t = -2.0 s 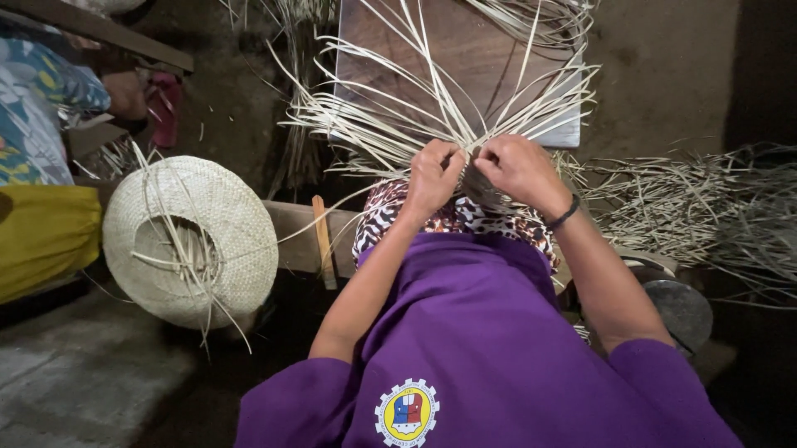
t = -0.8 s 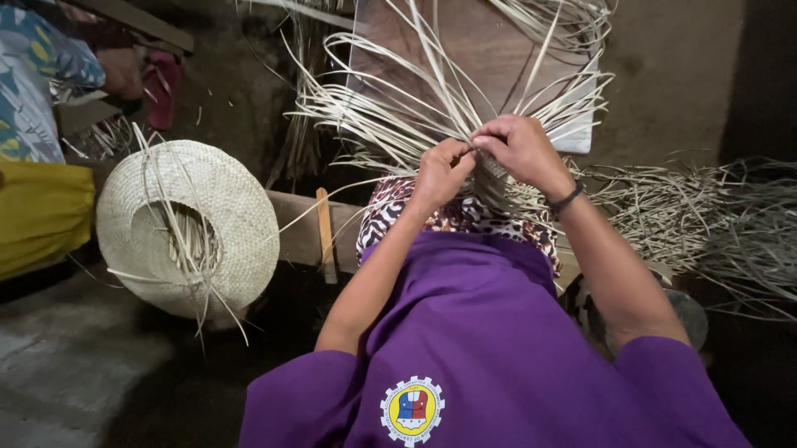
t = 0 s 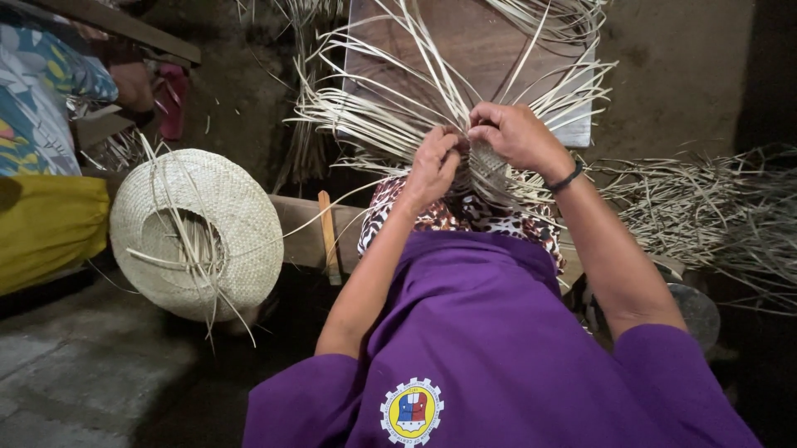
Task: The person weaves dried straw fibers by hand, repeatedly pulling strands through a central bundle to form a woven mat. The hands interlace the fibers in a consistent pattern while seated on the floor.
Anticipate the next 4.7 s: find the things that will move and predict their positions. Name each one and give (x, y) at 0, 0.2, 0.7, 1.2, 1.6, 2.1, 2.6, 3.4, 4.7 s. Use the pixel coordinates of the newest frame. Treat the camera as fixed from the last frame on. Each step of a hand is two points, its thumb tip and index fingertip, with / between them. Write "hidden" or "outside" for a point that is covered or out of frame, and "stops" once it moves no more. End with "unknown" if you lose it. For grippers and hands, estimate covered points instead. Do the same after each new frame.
partly woven straw piece with long loose strands: (466, 134) (469, 136) (487, 143) (503, 149) (495, 145) (491, 138) (490, 138) (505, 153) (507, 154)
left hand: (459, 151)/(463, 150) (469, 158)/(468, 156) (480, 146)/(479, 150) (483, 152)/(490, 163) (482, 159)/(487, 165) (490, 144)/(483, 153) (490, 142)/(481, 160) (496, 170)/(485, 176) (491, 180)/(488, 174)
right hand: (469, 133)/(469, 132) (475, 138)/(473, 136) (496, 173)/(499, 166) (641, 177)/(713, 140) (515, 143)/(510, 139) (499, 153)/(507, 163) (498, 151)/(502, 158) (536, 150)/(537, 130) (549, 151)/(534, 145)

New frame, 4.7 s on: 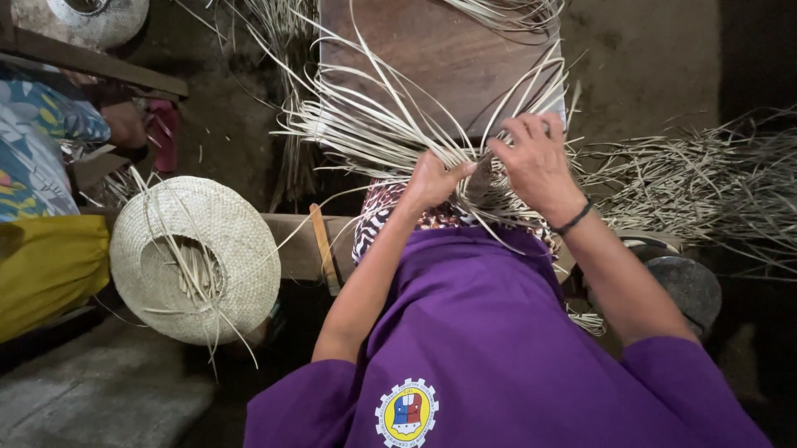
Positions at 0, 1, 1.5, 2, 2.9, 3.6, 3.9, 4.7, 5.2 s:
partly woven straw piece with long loose strands: (474, 156) (472, 154) (470, 148) (477, 155) (478, 147) (456, 161) (447, 158) (462, 150) (454, 137)
left hand: (463, 183)/(461, 177) (472, 171)/(453, 186) (477, 154)/(455, 167) (475, 174)/(456, 184) (468, 154)/(457, 158) (416, 154)/(417, 145) (245, 129)/(275, 135) outside (401, 174)/(387, 159)
right hand: (513, 149)/(496, 144) (495, 155)/(491, 155) (490, 160)/(491, 161) (473, 196)/(477, 189) (497, 213)/(492, 152) (492, 195)/(490, 152) (500, 198)/(491, 142) (509, 183)/(508, 155) (469, 189)/(486, 132)

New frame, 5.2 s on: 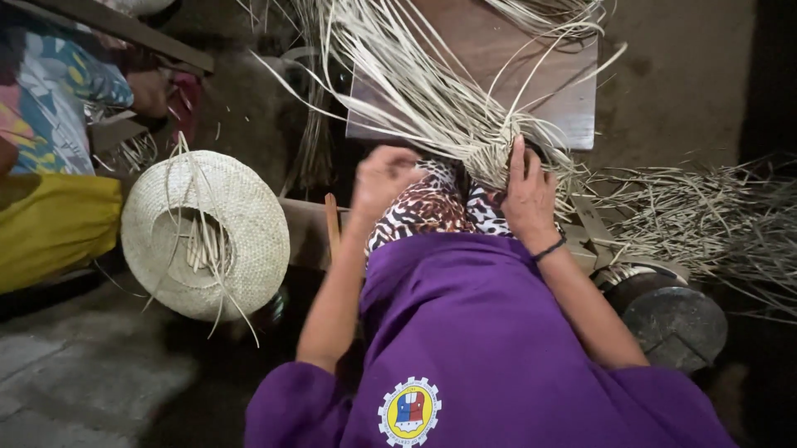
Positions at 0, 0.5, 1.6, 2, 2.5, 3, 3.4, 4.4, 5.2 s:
partly woven straw piece with long loose strands: (486, 142) (494, 139) (498, 145) (502, 147) (513, 145) (518, 143) (503, 145) (481, 146) (475, 147)
left hand: (430, 173)/(418, 156) (508, 150)/(490, 148) (513, 176)/(504, 167) (511, 175)/(510, 174) (507, 174)/(503, 180) (513, 168)/(501, 184) (507, 163)/(504, 169) (484, 239)/(476, 235) (467, 180)/(464, 184)
right hand: (493, 195)/(519, 140) (502, 194)/(524, 140) (520, 151)/(520, 151) (514, 164)/(515, 162) (441, 203)/(446, 202) (435, 222)/(433, 226) (451, 220)/(437, 216) (496, 170)/(493, 170) (496, 170)/(486, 169)

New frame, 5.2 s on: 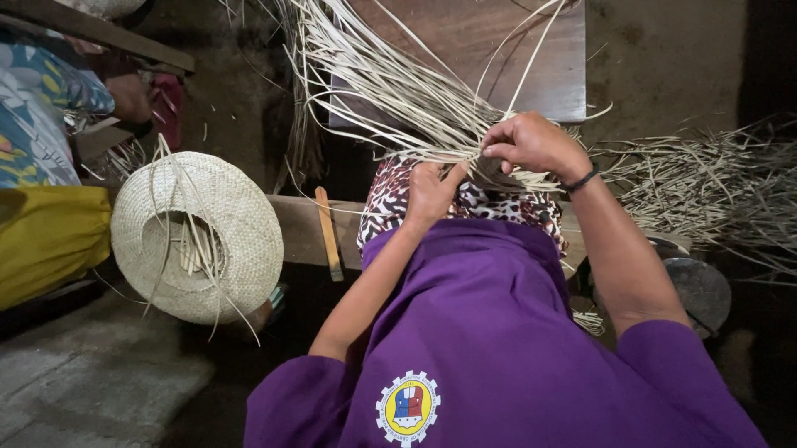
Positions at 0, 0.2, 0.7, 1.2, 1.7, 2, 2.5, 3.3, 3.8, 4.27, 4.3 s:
partly woven straw piece with long loose strands: (467, 134) (463, 132) (460, 131) (460, 132) (462, 130) (457, 125) (455, 124) (476, 131) (484, 129) (474, 131) (473, 131)
left hand: (461, 169)/(458, 173) (465, 166)/(461, 171) (461, 164)/(462, 169) (456, 167)/(454, 167) (468, 166)/(451, 179) (468, 163)/(463, 165) (462, 167)/(461, 165) (477, 162)/(471, 165) (472, 158)/(476, 164) stops
right hand: (489, 158)/(480, 157) (485, 161)/(472, 160) (481, 161)/(469, 159) (481, 160)/(472, 162) (482, 159)/(474, 161) (467, 148)/(462, 137) (454, 164)/(454, 151) (481, 200)/(485, 195) (488, 179)/(497, 177) (489, 176)/(486, 171) (488, 174)/(485, 169)

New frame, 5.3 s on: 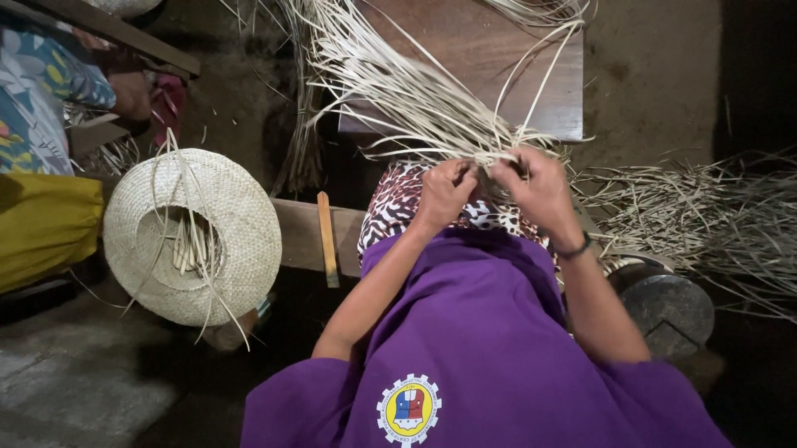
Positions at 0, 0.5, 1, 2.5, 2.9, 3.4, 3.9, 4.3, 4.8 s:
partly woven straw piece with long loose strands: (478, 138) (487, 144) (494, 144) (477, 138) (485, 145) (491, 147) (492, 149) (489, 153) (485, 148)
left hand: (478, 170)/(476, 167) (483, 170)/(479, 168) (485, 173)/(486, 175) (475, 173)/(471, 174) (479, 180)/(472, 184) (489, 177)/(482, 186) (482, 174)/(478, 180) (484, 177)/(476, 184) (478, 180)/(474, 178)
right hand: (489, 168)/(499, 163) (503, 188)/(512, 182) (501, 189)/(512, 193) (482, 176)/(492, 165) (492, 200)/(499, 191) (501, 199)/(508, 191) (506, 191)/(516, 190) (507, 198)/(513, 192) (499, 187)/(496, 178)

